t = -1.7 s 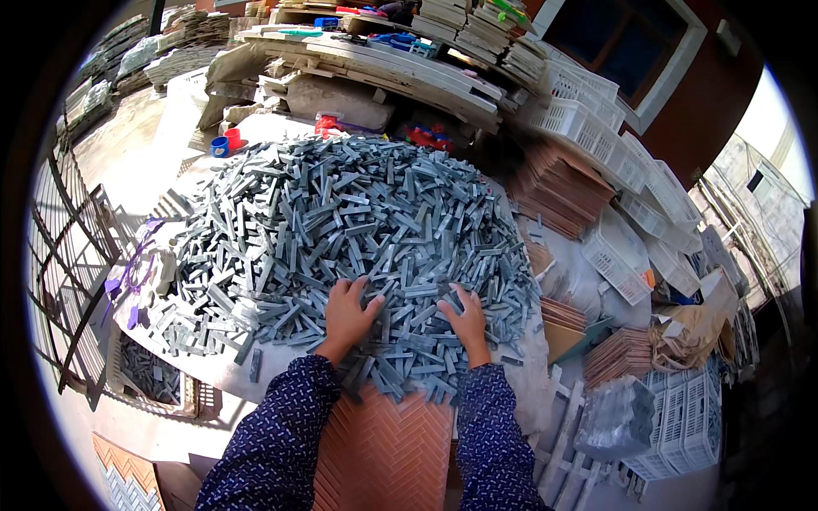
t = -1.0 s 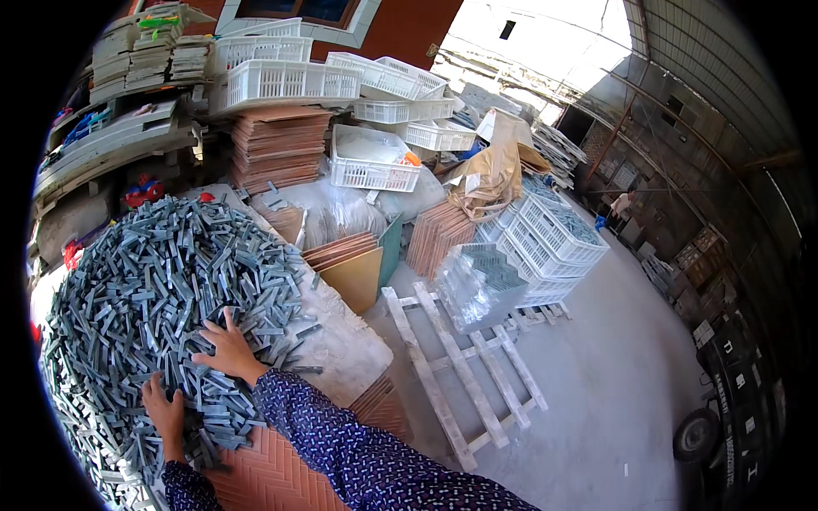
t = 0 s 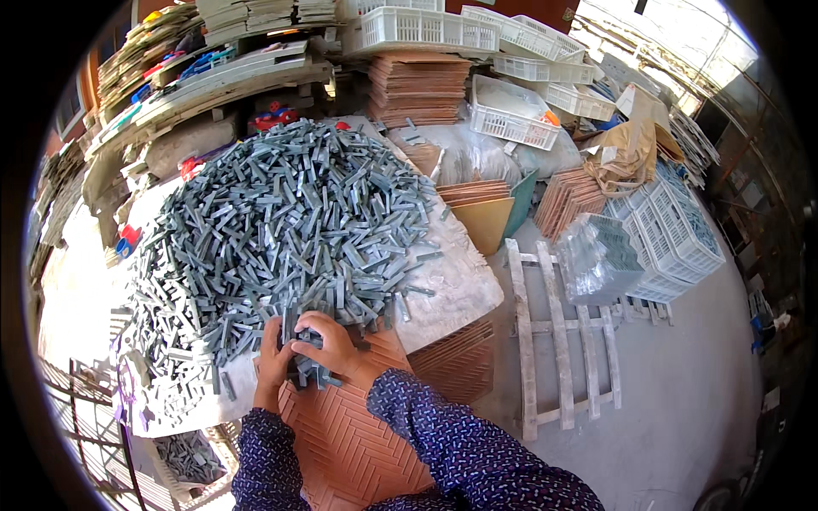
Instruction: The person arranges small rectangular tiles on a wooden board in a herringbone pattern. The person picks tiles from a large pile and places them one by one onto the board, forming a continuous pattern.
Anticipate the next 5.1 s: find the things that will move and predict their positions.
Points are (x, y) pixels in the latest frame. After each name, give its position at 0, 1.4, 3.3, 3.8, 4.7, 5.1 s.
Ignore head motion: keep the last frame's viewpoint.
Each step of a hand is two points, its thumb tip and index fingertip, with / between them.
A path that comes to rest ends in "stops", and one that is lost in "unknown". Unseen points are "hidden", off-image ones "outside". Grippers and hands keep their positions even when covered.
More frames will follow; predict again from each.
bunch of gray tiles: (307, 355) (340, 430) (344, 440) stops
gray rectangular tile: hidden hidden (384, 490) (413, 467) (413, 459) (415, 449)
left hand: (293, 343)/(284, 322) (384, 479)/(369, 450) (381, 501)/(372, 490) (412, 481)/(404, 468) (416, 472)/(406, 462) (420, 463)/(411, 447)
right hand: (294, 346)/(300, 329) (390, 470)/(373, 455) (454, 446)/(453, 436) (449, 453)/(449, 444) (452, 443)/(453, 438) (444, 446)/(444, 439)

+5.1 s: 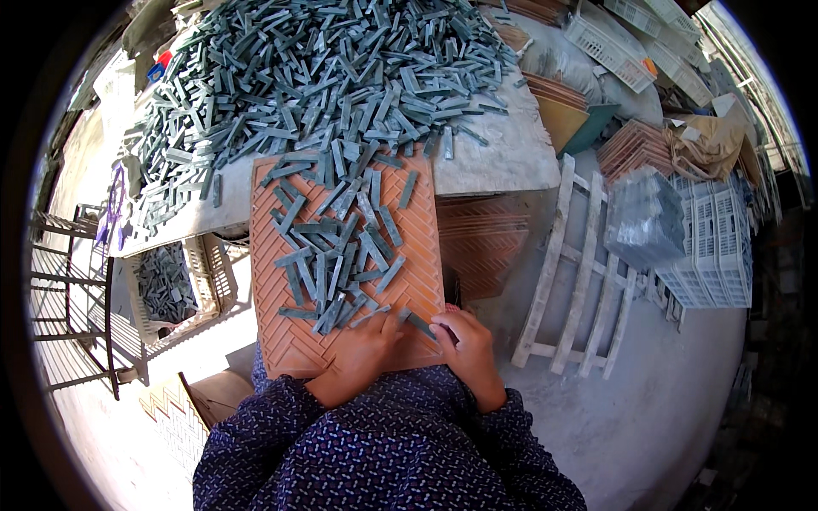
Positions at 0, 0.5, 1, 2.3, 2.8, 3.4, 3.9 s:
gray rectangular tile: hidden hidden hidden (374, 276) (374, 276) (406, 280) (429, 306)
gray rectangular tile: (390, 275) (390, 275) (390, 275) (393, 315) stops
left hand: (399, 337)/(396, 314) (389, 339)/(390, 320) (385, 346)/(390, 322) (384, 327)/(382, 316) (387, 325)/(389, 309) (380, 286)/(370, 270) (397, 263)/(387, 246)
right hand: (435, 325)/(439, 316) (411, 319)/(405, 311) (410, 318)/(407, 312) (438, 323)/(440, 315) (430, 314)/(430, 305) (418, 289)/(415, 270) (439, 320)/(438, 305)

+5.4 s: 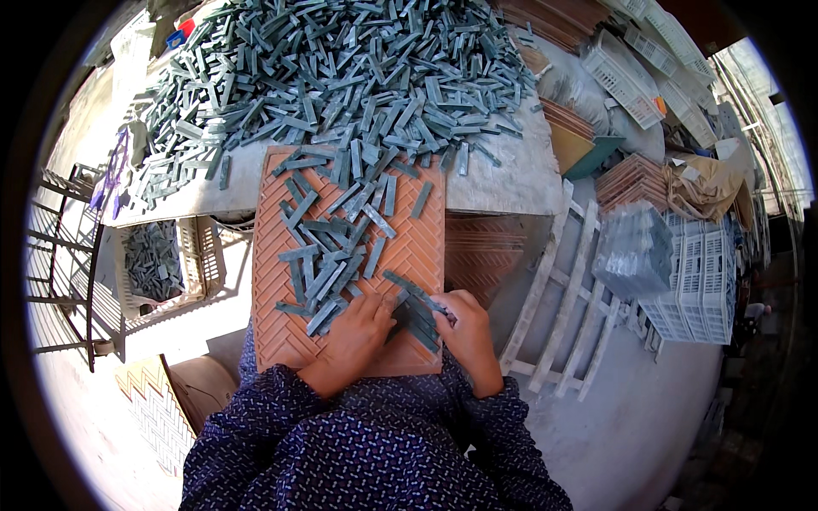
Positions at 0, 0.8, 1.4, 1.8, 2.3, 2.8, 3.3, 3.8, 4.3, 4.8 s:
gray rectangular tile: (403, 284) (405, 276) (440, 293) (437, 291) (424, 287) stops
gray rectangular tile: hidden hidden hidden hidden hidden hidden hidden hidden (413, 243) (421, 267)
gray rectangular tile: (374, 258) (374, 258) (374, 258) (374, 258) (374, 258) (374, 258) (374, 258) (377, 250) (384, 260) (396, 285)
left hand: (387, 323)/(392, 298) (385, 325)/(380, 306) (376, 315)/(382, 302) (377, 313)/(386, 298) (384, 318)/(391, 298) (385, 322)/(392, 302) (380, 326)/(392, 302) (376, 285)/(375, 269) (368, 277)/(368, 268) (384, 299)/(383, 292)
right hand: (438, 313)/(437, 297) (408, 286)/(411, 270) (446, 302)/(446, 291) (445, 295)/(443, 284) (433, 296)/(435, 284) (437, 299)/(435, 289) (438, 292)/(437, 284) (408, 263)/(415, 255) (422, 260)/(426, 250) (433, 279)/(434, 268)

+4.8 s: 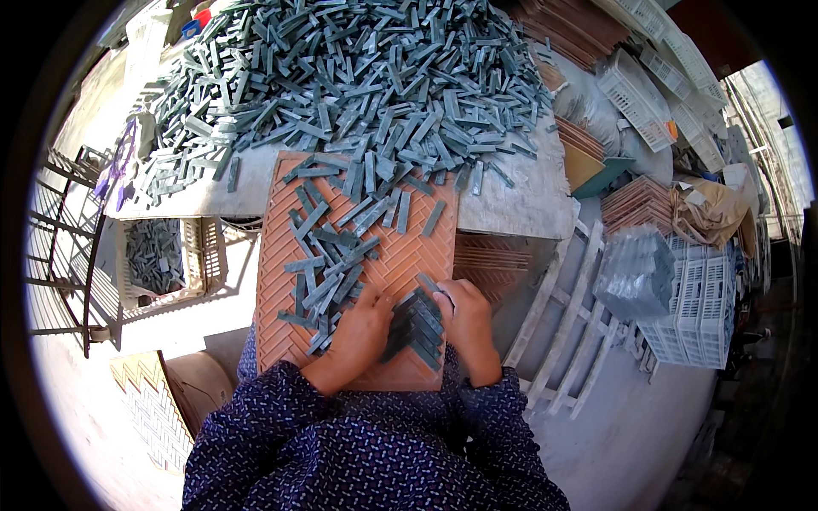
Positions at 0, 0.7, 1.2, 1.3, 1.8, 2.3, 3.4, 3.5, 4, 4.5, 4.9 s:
gray rectangular tile: (433, 217) (433, 217) (433, 217) (435, 214) (439, 271) (431, 276) hidden hidden (431, 278) stops
gray rectangular tile: (403, 212) (403, 212) (403, 212) (403, 212) (403, 201) (415, 227) (398, 287) (394, 291) (400, 294) hidden hidden
left hand: (389, 314)/(388, 307) (389, 317)/(397, 303) (390, 316)/(398, 305) (390, 314)/(394, 307) (405, 224)/(401, 209) (400, 240)/(402, 221) (375, 314)/(385, 291) (377, 313)/(386, 291) (375, 316)/(390, 294) (386, 310)/(397, 284) (391, 239)/(390, 228)
right hand: (439, 296)/(440, 286) (437, 303)/(438, 289) (443, 259)/(448, 249) (431, 236)/(443, 224) (443, 283)/(448, 269) (435, 289)/(439, 276) (422, 304)/(418, 288) (410, 297)/(404, 285) (441, 286)/(444, 271) (439, 277)/(441, 269) (426, 199)/(432, 185)

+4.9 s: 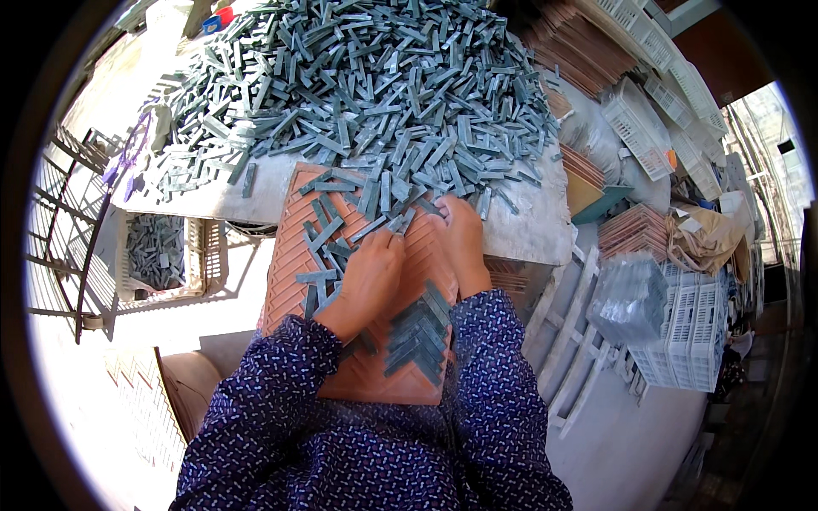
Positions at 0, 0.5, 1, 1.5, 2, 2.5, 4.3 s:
gray rectangular tile: (431, 207) (444, 285) (433, 280) (432, 282) (432, 282) hidden hidden
gray rectangular tile: (401, 222) (406, 220) (414, 267) (407, 296) (405, 296) hidden hidden
left hand: (399, 257)/(399, 246) (392, 244)/(396, 228) (398, 280)/(400, 262) (392, 315)/(397, 298) (389, 309)/(396, 297) (399, 306)/(407, 289) (399, 301)/(399, 286)
right hand: (433, 220)/(440, 207) (448, 299)/(453, 285) (439, 294)/(445, 278) (451, 320)/(457, 307) (457, 323)/(463, 312) (426, 255)/(429, 245) (424, 269)/(418, 260)

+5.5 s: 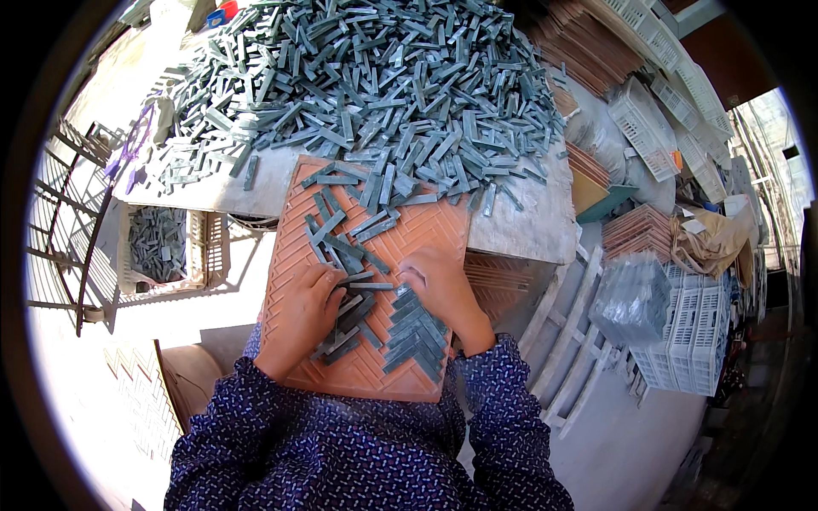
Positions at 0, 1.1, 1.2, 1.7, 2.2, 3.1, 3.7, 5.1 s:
gray rectangular tile: (421, 199) (421, 199) (421, 199) (421, 199) (418, 197) (439, 260) hidden (442, 262)
gray rectangular tile: hidden hidden hidden hidden hidden hidden (476, 200) (446, 230)
left hand: (339, 292)/(343, 277) (401, 288)/(408, 266) (400, 289)/(407, 269) (402, 288)/(405, 279) (402, 289)/(406, 280) (411, 272)/(418, 264) (429, 277)/(439, 253) (408, 251)/(401, 243)
right hand: (403, 280)/(402, 270) (427, 262)/(425, 256) (426, 264)/(425, 257) (427, 264)/(428, 261) (428, 214)/(427, 206) (452, 267)/(452, 258) (466, 201)/(482, 194) (456, 240)/(458, 230)

